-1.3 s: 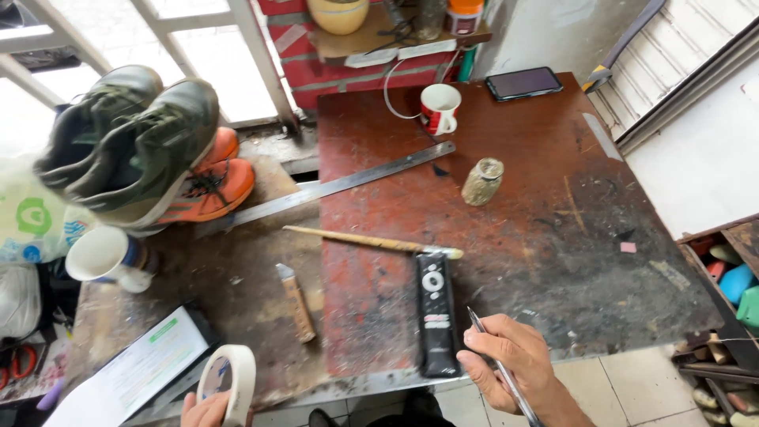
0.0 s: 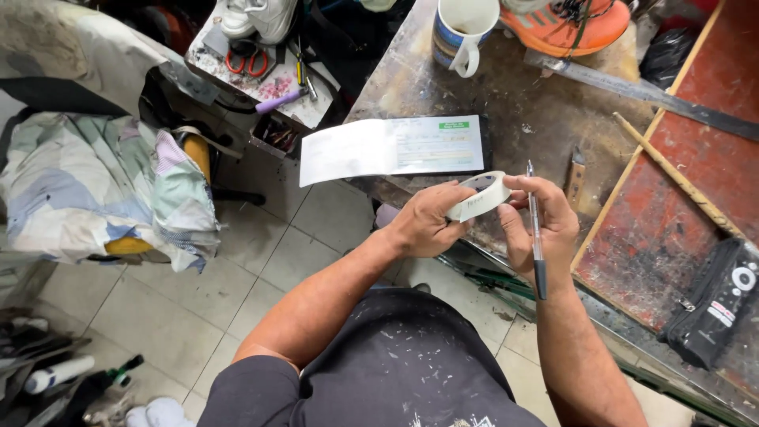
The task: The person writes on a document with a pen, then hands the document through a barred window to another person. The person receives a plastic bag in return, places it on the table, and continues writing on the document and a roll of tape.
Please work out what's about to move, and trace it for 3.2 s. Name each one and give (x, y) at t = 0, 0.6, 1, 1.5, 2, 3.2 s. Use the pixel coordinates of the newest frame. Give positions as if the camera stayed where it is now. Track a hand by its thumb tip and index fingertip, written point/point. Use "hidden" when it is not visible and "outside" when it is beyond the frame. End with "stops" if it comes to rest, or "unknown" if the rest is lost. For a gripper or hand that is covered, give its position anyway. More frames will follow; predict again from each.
clear ballpoint pen with black cap: (535, 231) (553, 246) (573, 223) (552, 227) (553, 230) (560, 227)
left hand: (474, 219)/(482, 196) (467, 219)/(476, 197) (465, 218)/(472, 194) (461, 220)/(468, 196) (459, 220)/(464, 199) (458, 219)/(462, 202)
right hand: (501, 202)/(519, 182) (497, 211)/(490, 208) (500, 193)/(509, 201) (479, 200)/(485, 203) (480, 200)/(484, 206) (488, 193)/(495, 204)

